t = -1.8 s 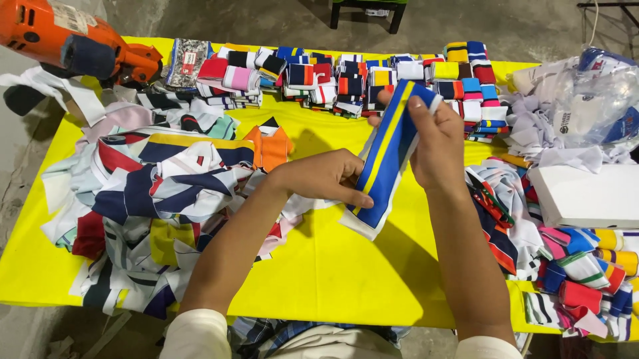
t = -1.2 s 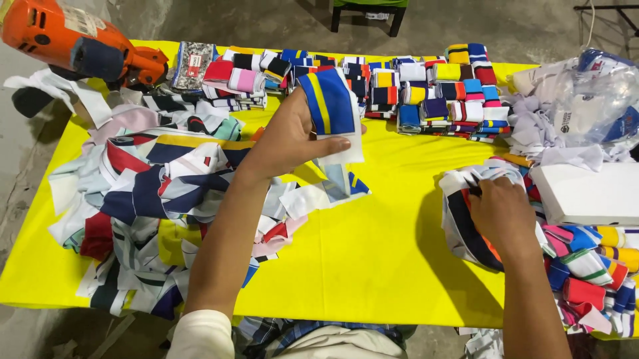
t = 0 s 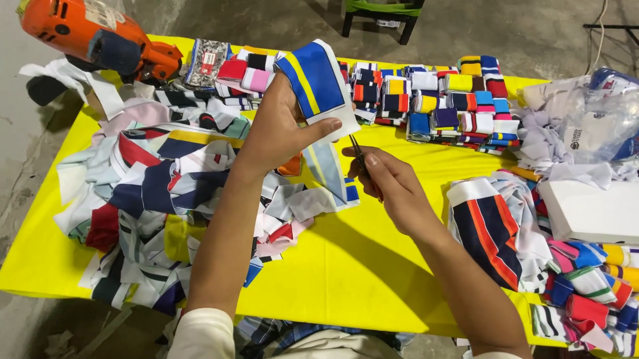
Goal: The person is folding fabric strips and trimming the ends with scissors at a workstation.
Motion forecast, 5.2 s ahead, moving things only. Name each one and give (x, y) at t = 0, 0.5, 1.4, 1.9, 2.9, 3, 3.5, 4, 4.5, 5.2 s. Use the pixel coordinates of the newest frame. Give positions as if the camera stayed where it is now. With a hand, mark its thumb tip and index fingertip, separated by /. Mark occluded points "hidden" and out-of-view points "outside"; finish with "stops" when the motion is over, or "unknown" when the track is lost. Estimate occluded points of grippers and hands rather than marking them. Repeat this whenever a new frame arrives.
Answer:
blue fabric strip with yellow stripe: (315, 85) (322, 87) (328, 89) (325, 85) (332, 92) (333, 92) (339, 94) (337, 93) (339, 96) (341, 98)
small black and red thread snips: (358, 155) (362, 157) (365, 157) (366, 155) (369, 158) (370, 156) (372, 156) stops
left hand: (340, 120)/(313, 70) (341, 129)/(320, 74) (347, 136)/(327, 85) (345, 128)/(321, 77) (354, 138)/(333, 85) (358, 135)/(332, 84) (365, 139)/(338, 88) (361, 139)/(333, 88) (362, 143)/(336, 93) (364, 147)/(340, 96)
right hand: (367, 156)/(342, 153) (371, 156)/(345, 159) (375, 157)/(353, 166) (377, 157)/(351, 162) (378, 156)/(354, 164) (379, 156)/(355, 165) (380, 155)/(359, 166) stops

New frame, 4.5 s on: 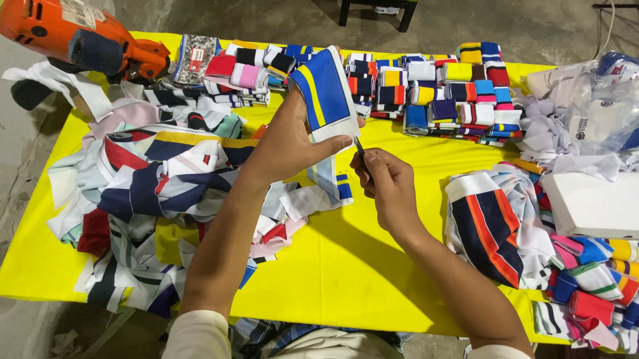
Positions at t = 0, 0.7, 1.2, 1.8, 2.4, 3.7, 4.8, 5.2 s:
left hand: (349, 140)/(322, 88) (351, 145)/(326, 91) (353, 143)/(323, 87) (351, 141)/(322, 89) (352, 144)/(322, 91) (351, 152)/(331, 98) stops

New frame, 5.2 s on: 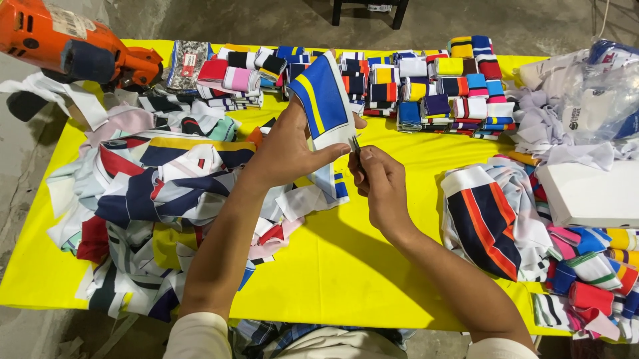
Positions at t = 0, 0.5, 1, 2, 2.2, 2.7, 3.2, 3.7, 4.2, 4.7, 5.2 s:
blue fabric strip with yellow stripe: (323, 100) (327, 103) (326, 103) (337, 112) (337, 110) (338, 113) (339, 114) (340, 116) (341, 117) stops
left hand: (347, 153)/(325, 98) (357, 155)/(337, 99) (357, 156)/(338, 98) (365, 168)/(349, 112) (366, 165)/(350, 112) (372, 164)/(357, 109) (371, 166)/(357, 110) (359, 170)/(346, 116) (368, 170)/(357, 114) (369, 173)/(358, 115) (370, 175)/(359, 117)

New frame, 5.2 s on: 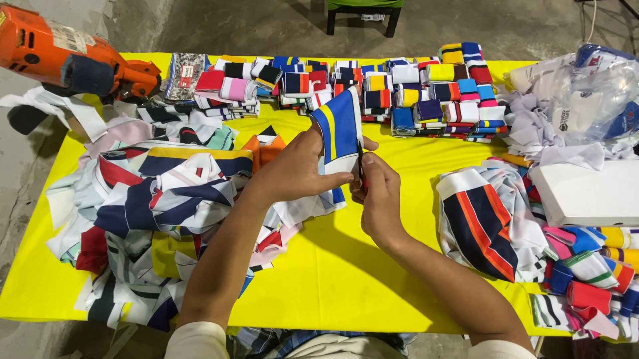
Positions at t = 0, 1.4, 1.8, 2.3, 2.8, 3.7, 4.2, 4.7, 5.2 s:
blue fabric strip with yellow stripe: (338, 128) (342, 132) (342, 132) (342, 133) (342, 134) (339, 132) (336, 140) (344, 143) (334, 140)
small black and red thread snips: (361, 168) (361, 167) (361, 168) (363, 169) (363, 169) (362, 168) (378, 160) (376, 168) (387, 165)
left hand: (366, 181)/(354, 124) (351, 183)/(345, 139) (353, 182)/(346, 137) (348, 183)/(342, 137) (355, 186)/(350, 139) (352, 181)/(347, 135) (331, 196)/(341, 152) (340, 152)/(345, 143) (335, 146)/(342, 135)
right hand: (365, 157)/(350, 174) (366, 156)/(350, 174) (365, 154)/(350, 171) (366, 154)/(350, 170) (365, 153)/(349, 169) (366, 158)/(351, 174) (347, 161)/(350, 147) (349, 172)/(347, 174) (363, 165)/(352, 162)

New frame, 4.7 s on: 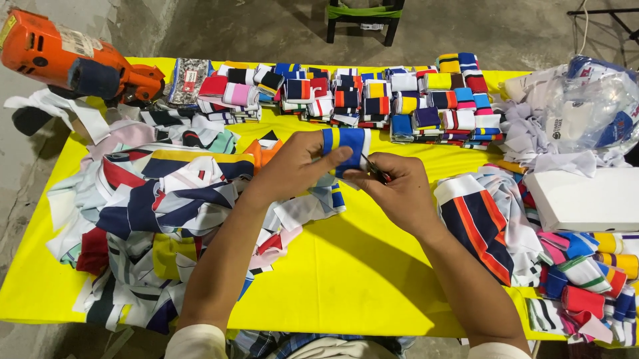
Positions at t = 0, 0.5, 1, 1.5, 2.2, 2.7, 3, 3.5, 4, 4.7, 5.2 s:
blue fabric strip with yellow stripe: (346, 147) (337, 143) (347, 144) (322, 121) (320, 115) (332, 127) (339, 129) (339, 130) (343, 134) (347, 136) (352, 139)
small black and red thread snips: (377, 172) (388, 168) (384, 165) (365, 148) (357, 155) (360, 162) (364, 161) (367, 161) (367, 162) (371, 164) (375, 169)
left hand: (343, 155)/(347, 147) (339, 149)/(345, 139) (358, 172)/(357, 142) (329, 135)/(327, 109) (336, 139)/(320, 100) (343, 152)/(333, 112) (349, 157)/(340, 117) (353, 158)/(342, 116) (356, 162)/(347, 122) (363, 165)/(352, 124) (364, 167)/(354, 124)
right hand: (351, 175)/(350, 176) (365, 168)/(355, 165) (361, 165)/(359, 164) (377, 158)/(353, 148) (366, 156)/(353, 161) (370, 160)/(355, 163) (371, 159)/(357, 161) (373, 158)/(358, 160) (373, 157)/(359, 158) (376, 156)/(360, 158) (381, 154)/(364, 153)

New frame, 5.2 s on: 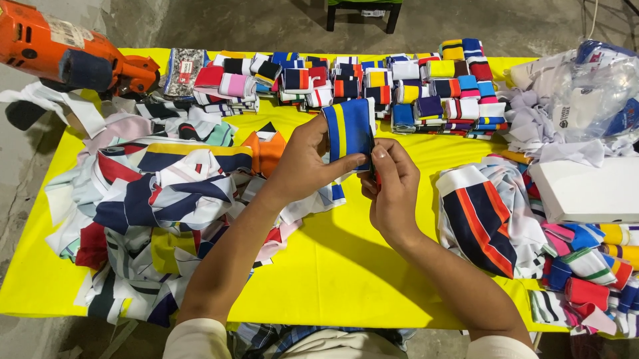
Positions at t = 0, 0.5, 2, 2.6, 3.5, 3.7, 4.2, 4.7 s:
blue fabric strip with yellow stripe: (349, 131) (351, 133) (359, 140) (361, 142) (362, 144) (364, 145) (366, 144) (333, 123)
small black and red thread snips: (373, 162) (375, 162) (382, 162) (383, 162) (383, 163) (384, 163) (385, 164) (395, 146)
left hand: (362, 160)/(352, 115) (367, 164)/(355, 118) (367, 175)/(353, 128) (368, 179)/(357, 132) (373, 181)/(361, 133) (373, 183)/(360, 134) (372, 183)/(360, 134) (356, 162)/(329, 102)
right hand: (380, 146)/(362, 145) (382, 147)/(364, 146) (388, 142)/(368, 141) (393, 141)/(370, 140) (393, 140)/(374, 143) (395, 140)/(375, 142) (396, 139)/(376, 144) (401, 117)/(393, 127)

